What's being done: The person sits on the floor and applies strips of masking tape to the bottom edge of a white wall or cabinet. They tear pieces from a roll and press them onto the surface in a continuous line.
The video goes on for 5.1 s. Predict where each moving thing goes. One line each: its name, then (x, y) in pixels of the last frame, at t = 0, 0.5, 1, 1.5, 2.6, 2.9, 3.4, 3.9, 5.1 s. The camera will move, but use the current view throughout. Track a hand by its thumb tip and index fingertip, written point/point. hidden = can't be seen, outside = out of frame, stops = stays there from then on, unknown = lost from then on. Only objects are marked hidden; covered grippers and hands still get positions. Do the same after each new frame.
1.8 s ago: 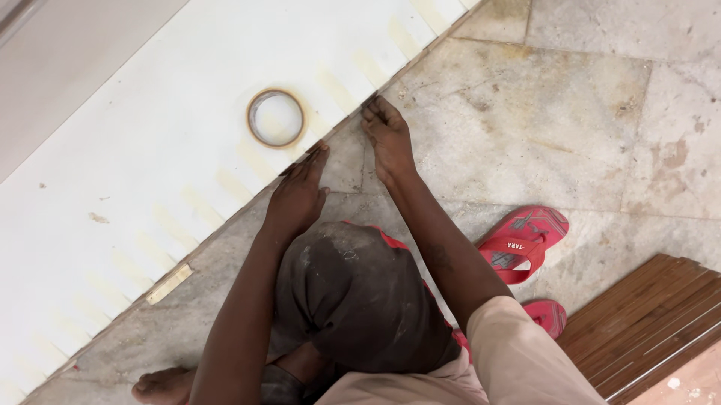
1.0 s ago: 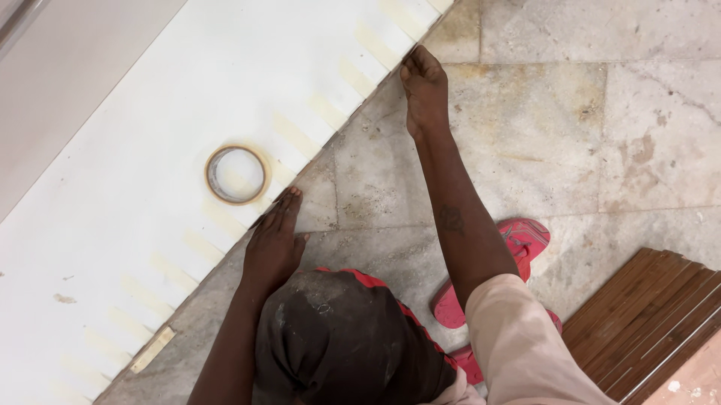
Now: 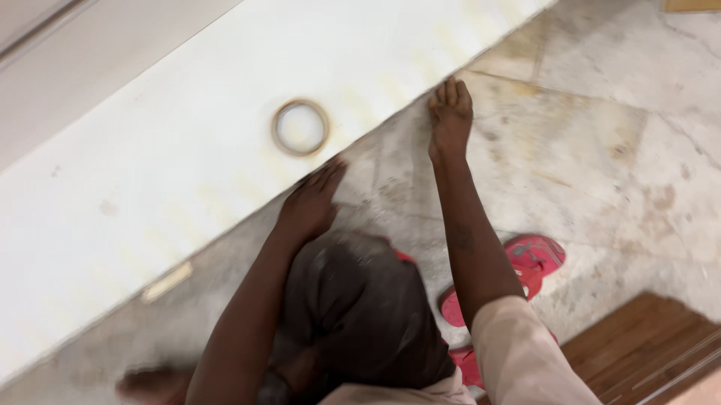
left hand: (333, 208)/(341, 165) (209, 276)/(220, 277) (11, 379)/(23, 365) outside outside outside outside outside (15, 332)/(31, 327)
right hand: (436, 106)/(456, 79) (338, 165)/(335, 157) (146, 390)/(136, 381) (131, 377)/(128, 373) (147, 352)/(135, 349) (128, 356)/(116, 354) (132, 366)/(118, 366) (127, 371)/(113, 371) (151, 339)/(157, 336)

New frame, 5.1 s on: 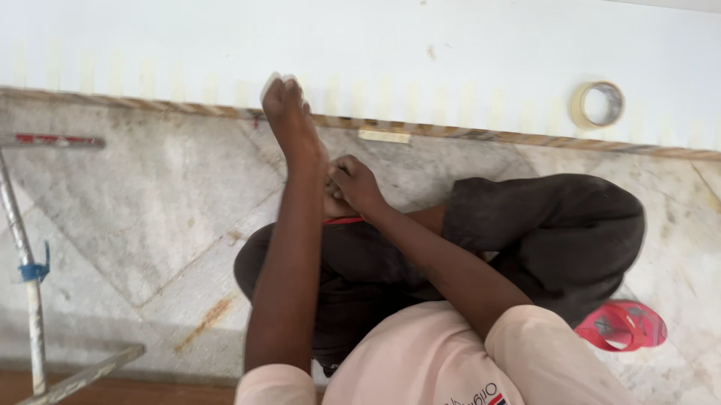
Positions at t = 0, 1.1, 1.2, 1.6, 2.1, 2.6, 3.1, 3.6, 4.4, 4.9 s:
red flip-flop: (620, 326) (620, 326) (620, 326) (620, 326) (635, 284) outside stops
red flip-flop: hidden outside outside outside (659, 339) outside stops
left hand: (294, 84)/(290, 92) (500, 149)/(502, 99) (494, 113)/(488, 71) (504, 140)/(502, 125) (628, 173)/(632, 159) (713, 212)/outside outside outside outside outside
right hand: (333, 169)/(332, 172) (498, 140)/(443, 119) (533, 181)/(485, 146) (550, 346)/(563, 304) (574, 289)/(577, 278) (622, 368)/(630, 372) outside/(598, 403) (544, 356)/(543, 349) (534, 305)/(536, 308) (531, 317)/(534, 317)

